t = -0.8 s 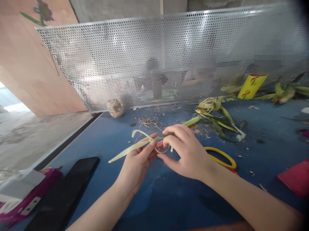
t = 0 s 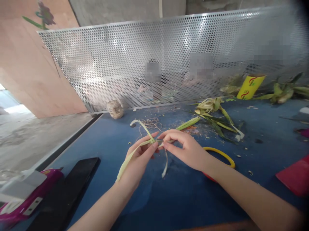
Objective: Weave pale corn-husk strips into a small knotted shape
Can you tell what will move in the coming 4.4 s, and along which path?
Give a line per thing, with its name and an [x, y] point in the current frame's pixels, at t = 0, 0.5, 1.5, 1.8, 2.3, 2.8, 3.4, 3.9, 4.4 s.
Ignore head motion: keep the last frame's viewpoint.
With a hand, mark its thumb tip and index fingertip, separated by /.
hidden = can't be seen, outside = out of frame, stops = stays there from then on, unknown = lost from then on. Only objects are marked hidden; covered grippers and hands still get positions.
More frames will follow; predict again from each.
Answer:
knotted pale corn-husk strips: [153, 141] [156, 143] [159, 143] [159, 141] [160, 143] [157, 142] [160, 142] [161, 146] [162, 146]
left hand: [160, 141]/[158, 134] [163, 144]/[161, 139] [163, 144]/[162, 139] [162, 145]/[159, 139] [165, 147]/[160, 136] [160, 146]/[158, 142] [163, 147]/[159, 140] [165, 150]/[160, 143] [165, 146]/[160, 141]
right hand: [163, 144]/[166, 151] [165, 142]/[166, 148] [163, 146]/[165, 149] [162, 142]/[166, 145] [163, 145]/[164, 152] [165, 150]/[156, 151] [161, 146]/[162, 147] [161, 147]/[163, 144] [164, 141]/[165, 135]

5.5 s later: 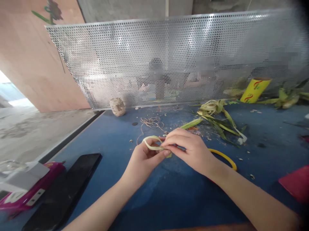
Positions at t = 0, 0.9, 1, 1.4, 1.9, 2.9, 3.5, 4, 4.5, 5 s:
knotted pale corn-husk strips: [159, 147] [170, 155] [169, 153] [172, 156] [175, 155] [173, 155] [171, 154] [172, 150] [172, 151] [174, 154]
left hand: [172, 150]/[168, 146] [171, 152]/[174, 161] [170, 154]/[172, 161] [171, 151]/[175, 154] [174, 156]/[179, 157] [173, 155]/[180, 158] [172, 150]/[175, 156] [170, 149]/[172, 161] [171, 151]/[178, 156] [169, 149]/[176, 151]
right hand: [167, 146]/[163, 149] [167, 145]/[168, 145] [167, 148]/[167, 148] [168, 146]/[166, 145] [167, 137]/[171, 136] [170, 146]/[171, 140] [170, 148]/[165, 154] [171, 157]/[163, 153] [173, 154]/[168, 155] [172, 158]/[169, 162]

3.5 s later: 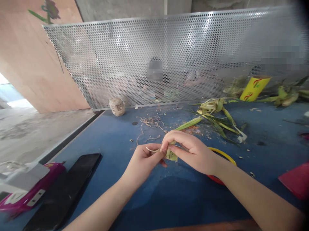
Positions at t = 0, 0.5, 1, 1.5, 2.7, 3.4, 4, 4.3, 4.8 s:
knotted pale corn-husk strips: [171, 153] [172, 149] [172, 150] [174, 153] [167, 148] [170, 146] [168, 148] [163, 140] [160, 138]
left hand: [172, 149]/[175, 155] [170, 148]/[172, 160] [171, 150]/[178, 155] [169, 148]/[176, 150] [167, 145]/[173, 144] [168, 145]/[172, 142] [166, 145]/[172, 142] [160, 139]/[166, 136] [157, 137]/[163, 134]
right hand: [171, 147]/[165, 152] [171, 156]/[163, 152] [173, 153]/[168, 154] [172, 157]/[169, 161] [170, 147]/[156, 139] [176, 139]/[162, 121] [172, 142]/[156, 134] [174, 138]/[171, 133] [170, 143]/[166, 142]

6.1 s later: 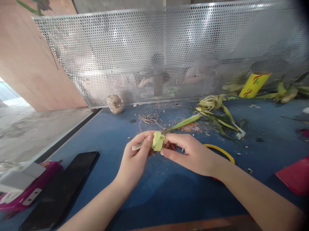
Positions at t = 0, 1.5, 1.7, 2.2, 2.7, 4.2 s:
knotted pale corn-husk strips: [158, 141] [166, 135] [168, 134] [170, 133] [170, 138] [157, 141]
left hand: [153, 135]/[159, 137] [164, 142]/[165, 132] [164, 144]/[163, 134] [165, 145]/[161, 134] [169, 147]/[170, 136] [166, 142]/[166, 136]
right hand: [162, 152]/[163, 155] [162, 148]/[161, 134] [163, 147]/[163, 134] [166, 140]/[166, 133] [165, 144]/[164, 139] [163, 147]/[157, 133]

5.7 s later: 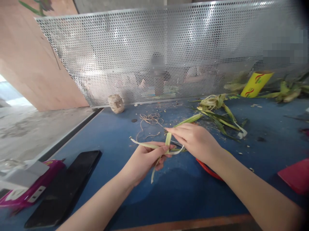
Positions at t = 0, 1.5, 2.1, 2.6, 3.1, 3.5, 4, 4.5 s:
knotted pale corn-husk strips: [167, 148] [162, 139] [164, 140] [168, 140] [169, 135] [170, 136] [167, 135] [165, 141]
left hand: [172, 146]/[175, 148] [160, 138]/[165, 145] [154, 138]/[159, 129] [154, 133]/[159, 131] [172, 147]/[167, 133] [173, 152]/[166, 130] [177, 161]/[166, 131] [166, 145]/[155, 123]
right hand: [174, 133]/[166, 131] [163, 146]/[165, 142] [161, 144]/[160, 145] [163, 141]/[163, 149] [163, 142]/[164, 140] [162, 143]/[162, 143] [162, 140]/[157, 140] [166, 133]/[164, 145]

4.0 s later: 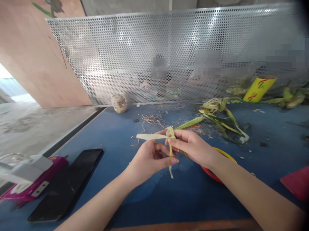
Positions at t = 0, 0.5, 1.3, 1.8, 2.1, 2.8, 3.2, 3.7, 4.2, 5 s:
knotted pale corn-husk strips: [170, 136] [168, 142] [166, 147] [170, 149] [165, 143] [169, 154] [169, 153] [172, 148] [171, 141] [174, 140]
left hand: [180, 161]/[169, 132] [169, 146]/[159, 123] [173, 148]/[169, 131] [175, 154]/[168, 127] [169, 145]/[160, 121] [175, 161]/[172, 129] [175, 163]/[169, 125] [170, 146]/[164, 121] [166, 142]/[160, 124] [167, 142]/[160, 126]
right hand: [165, 141]/[160, 140] [169, 134]/[167, 145] [169, 138]/[172, 143] [169, 136]/[170, 140] [168, 146]/[181, 155] [176, 162]/[187, 169] [179, 163]/[191, 170] [174, 156]/[182, 168] [171, 149]/[177, 142] [168, 144]/[167, 144]

